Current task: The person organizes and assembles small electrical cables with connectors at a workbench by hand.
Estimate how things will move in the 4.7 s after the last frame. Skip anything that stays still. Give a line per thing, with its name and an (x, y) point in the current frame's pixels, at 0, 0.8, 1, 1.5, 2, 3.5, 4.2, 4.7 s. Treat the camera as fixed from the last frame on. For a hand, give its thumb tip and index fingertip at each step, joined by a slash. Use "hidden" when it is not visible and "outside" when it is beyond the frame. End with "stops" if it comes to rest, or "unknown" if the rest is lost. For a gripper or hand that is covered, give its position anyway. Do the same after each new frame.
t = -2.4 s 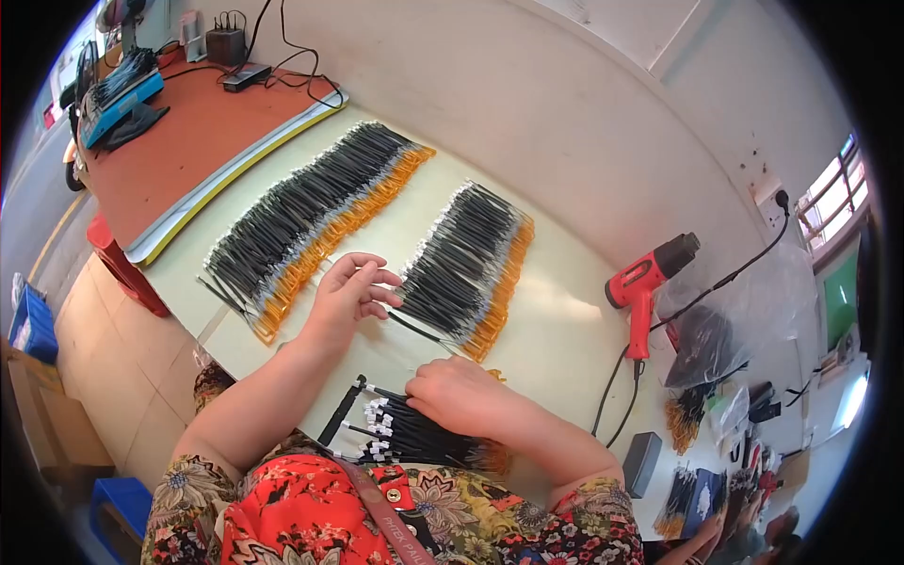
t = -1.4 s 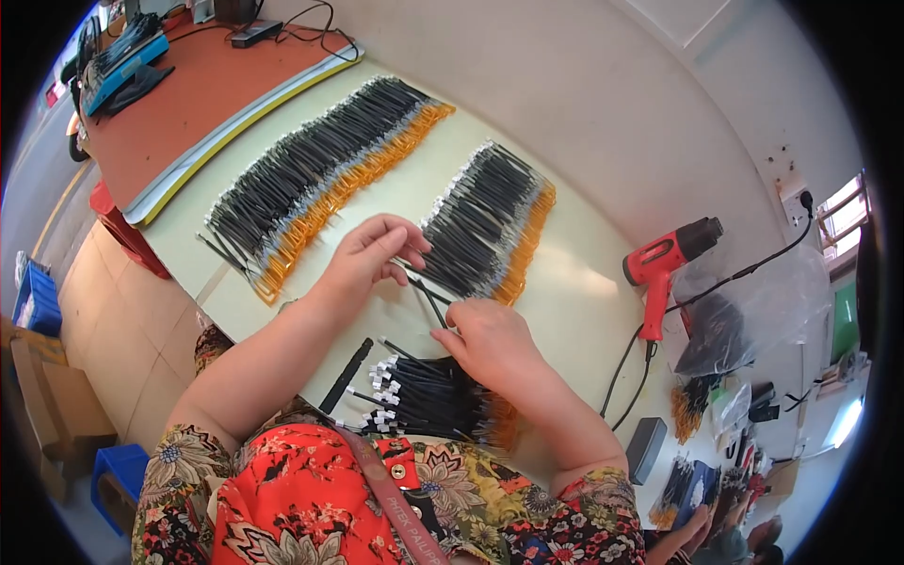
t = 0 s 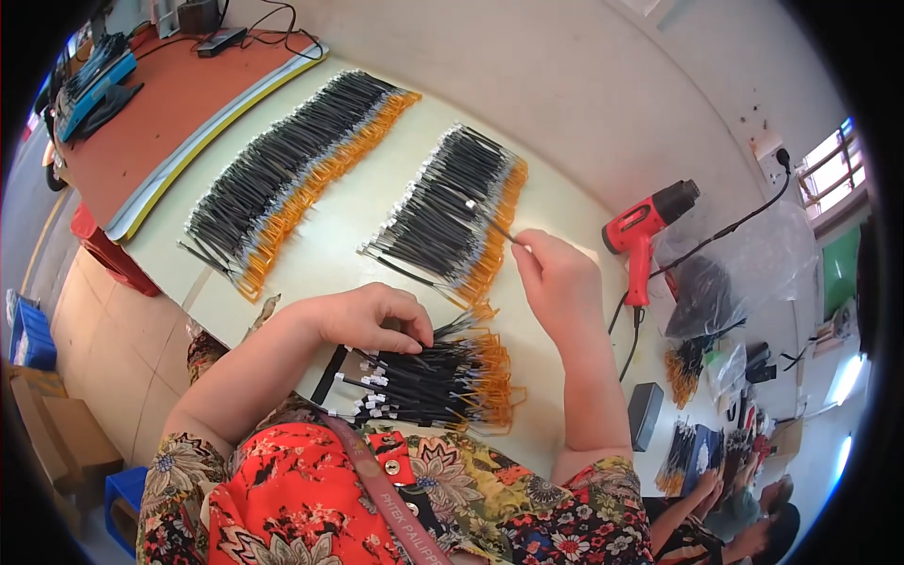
black-sleeved cable with white connector and orange loop: (514, 240) (416, 266) (418, 265) (414, 260) (419, 256) (497, 144) hidden hidden
black-sleeved cable with white connector and orange loop: hidden hidden hidden hidden hidden hidden (425, 329) (441, 277)
left hand: (415, 352)/(428, 341) (358, 201)/(367, 201) (356, 202)/(366, 202) (364, 206)/(369, 213) (354, 197)/(369, 209) (359, 205)/(376, 209) (367, 213)/(379, 211) (402, 252)/(406, 249)
right hand: (519, 247)/(525, 239) (421, 287)/(427, 293) (427, 285)/(437, 298) (422, 271)/(424, 277) (430, 272)/(434, 266) (506, 147)/(511, 148) (427, 330)/(430, 325) (440, 281)/(443, 277)

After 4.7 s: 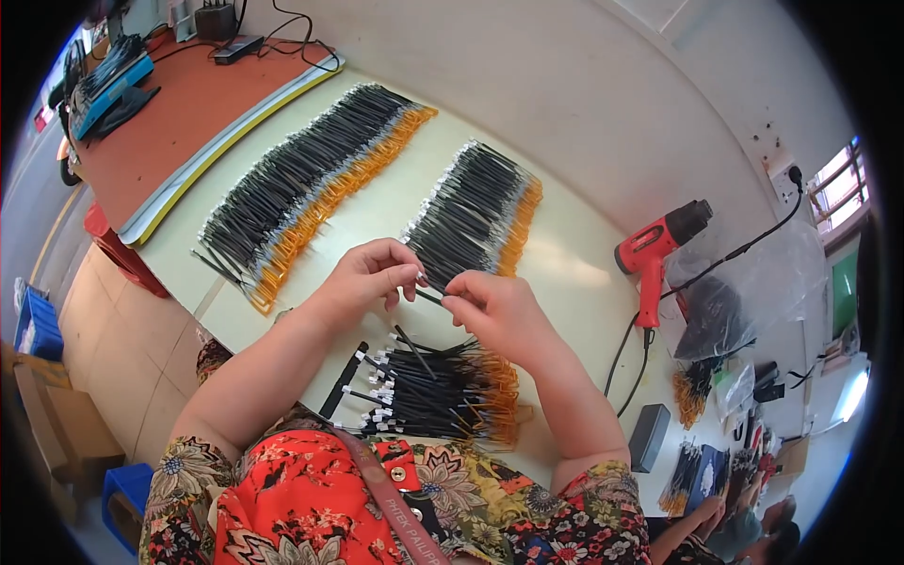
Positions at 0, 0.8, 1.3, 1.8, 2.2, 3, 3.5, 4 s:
black-sleeved cable with white connector and orange loop: (427, 367) (427, 367) (427, 367) (427, 367) (421, 359) (439, 312) (443, 295) (438, 291)
left hand: (413, 271)/(418, 268) (394, 240)/(394, 249) (369, 219)/(376, 225) (356, 214)/(363, 220) (364, 220)/(371, 222) (398, 252)/(397, 258) (370, 219)/(379, 225) (367, 216)/(374, 224)
right hand: (451, 301)/(454, 296) (449, 307)/(456, 300) (459, 297)/(467, 293) (438, 286)/(449, 280) (418, 355)/(432, 351) (442, 322)/(446, 323) (451, 303)/(460, 299) (446, 276)/(455, 276)

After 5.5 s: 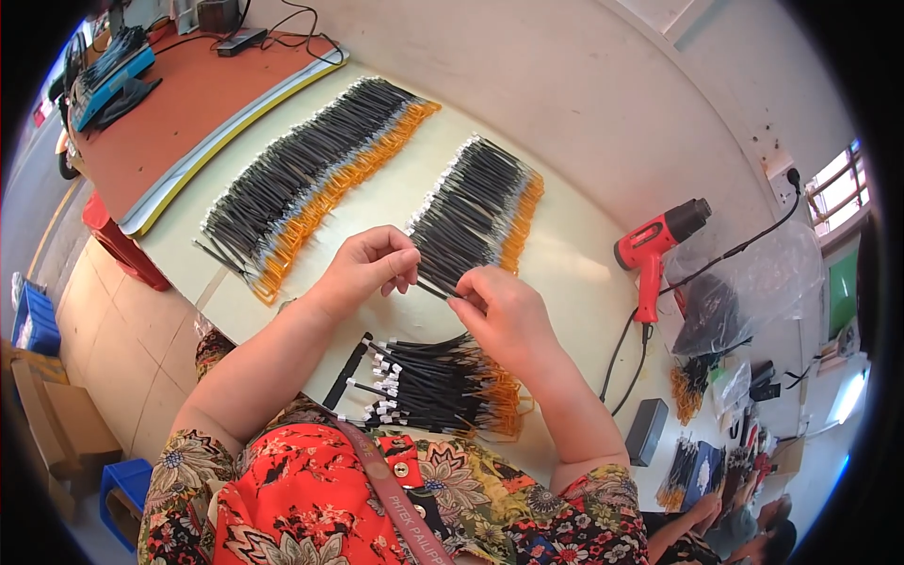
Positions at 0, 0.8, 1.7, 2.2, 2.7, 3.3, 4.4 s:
black-sleeved cable with white connector and orange loop: hidden hidden hidden (438, 349) (479, 312) (457, 300) (488, 211)
left hand: (416, 253)/(412, 260) (407, 235)/(401, 251) (374, 213)/(380, 222) (378, 216)/(385, 226) (413, 251)/(426, 251) (410, 247)/(405, 261) (392, 223)/(401, 239)
right hand: (459, 303)/(469, 296) (456, 292)/(464, 282) (435, 352)/(443, 346) (427, 365)/(437, 363) (464, 309)/(471, 301) (456, 310)/(464, 302) (486, 209)/(495, 206)

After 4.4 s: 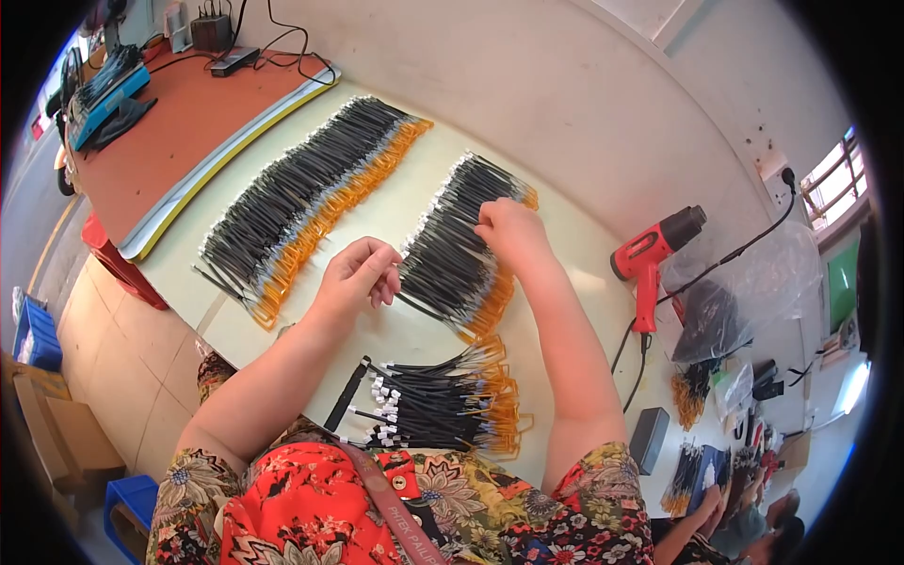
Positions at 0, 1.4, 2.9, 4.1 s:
black-sleeved cable with white connector and orange loop: hidden (469, 334) (494, 224) hidden
left hand: (387, 246)/(396, 261) (407, 274)/(421, 279) (382, 246)/(393, 268) (391, 256)/(397, 272)
right hand: (481, 227)/(490, 224) (460, 336)/(467, 325) (492, 226)/(500, 222) (427, 372)/(432, 368)

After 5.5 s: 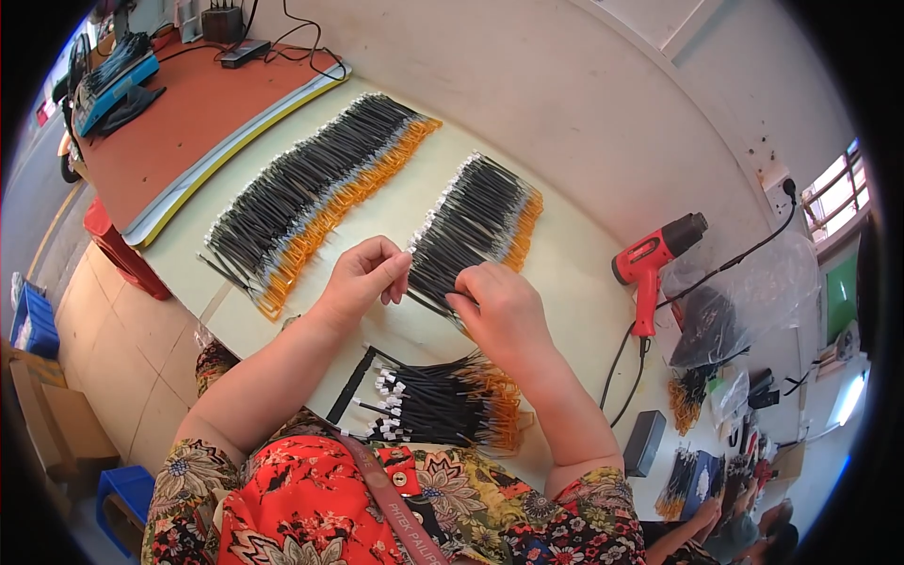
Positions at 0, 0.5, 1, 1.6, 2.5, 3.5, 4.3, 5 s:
black-sleeved cable with white connector and orange loop: (456, 291) (455, 289) (504, 212) (503, 187) hidden hidden hidden hidden
black-sleeved cable with white connector and orange loop: hidden hidden hidden hidden (455, 317) (460, 289) (495, 253) (512, 192)
left hand: (406, 254)/(402, 267) (407, 253)/(403, 267) (390, 240)/(395, 257) (395, 242)/(399, 259) (403, 260)/(415, 261) (395, 241)/(394, 257) (384, 231)/(395, 242) (389, 234)/(401, 247)
right hand: (457, 299)/(467, 292) (457, 296)/(468, 289) (497, 212)/(506, 209) (489, 191)/(499, 186) (462, 331)/(470, 328) (469, 296)/(480, 292) (497, 251)/(507, 249) (509, 200)/(515, 195)

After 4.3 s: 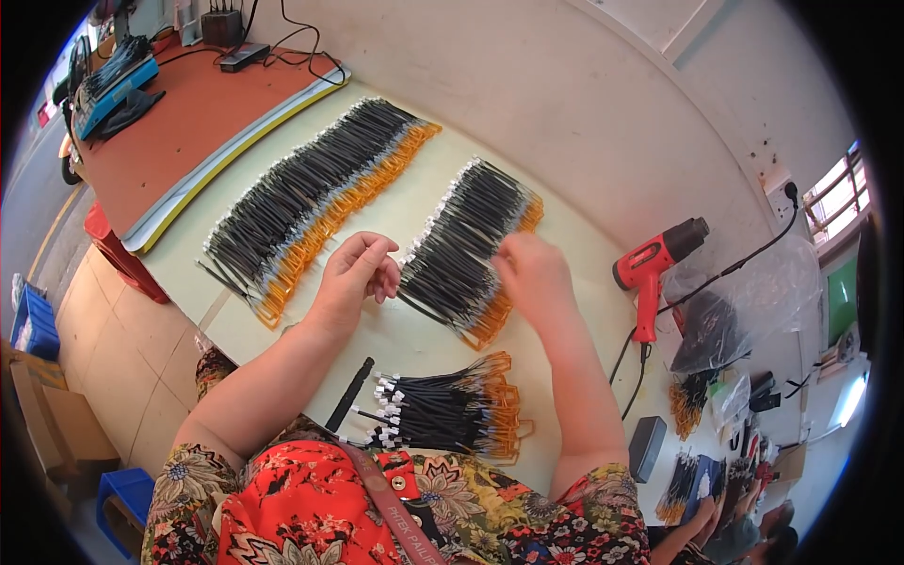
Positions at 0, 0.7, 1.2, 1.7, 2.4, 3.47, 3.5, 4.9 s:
black-sleeved cable with white connector and orange loop: (494, 261) (512, 198) hidden hidden hidden hidden hidden hidden
black-sleeved cable with white connector and orange loop: hidden hidden hidden (464, 371) (460, 308) (427, 313) (426, 312) (448, 301)
left hand: (383, 240)/(394, 251) (388, 243)/(399, 255) (388, 248)/(396, 259) (396, 255)/(404, 264) (409, 273)/(413, 272) (377, 244)/(387, 248) (377, 245)/(386, 248) (388, 246)/(395, 251)
right hand: (497, 259)/(507, 257) (510, 207)/(515, 201) (425, 378)/(428, 376) (455, 381)/(451, 376) (451, 313)/(449, 303) (449, 347)/(445, 363) (449, 347)/(446, 362) (453, 320)/(457, 321)

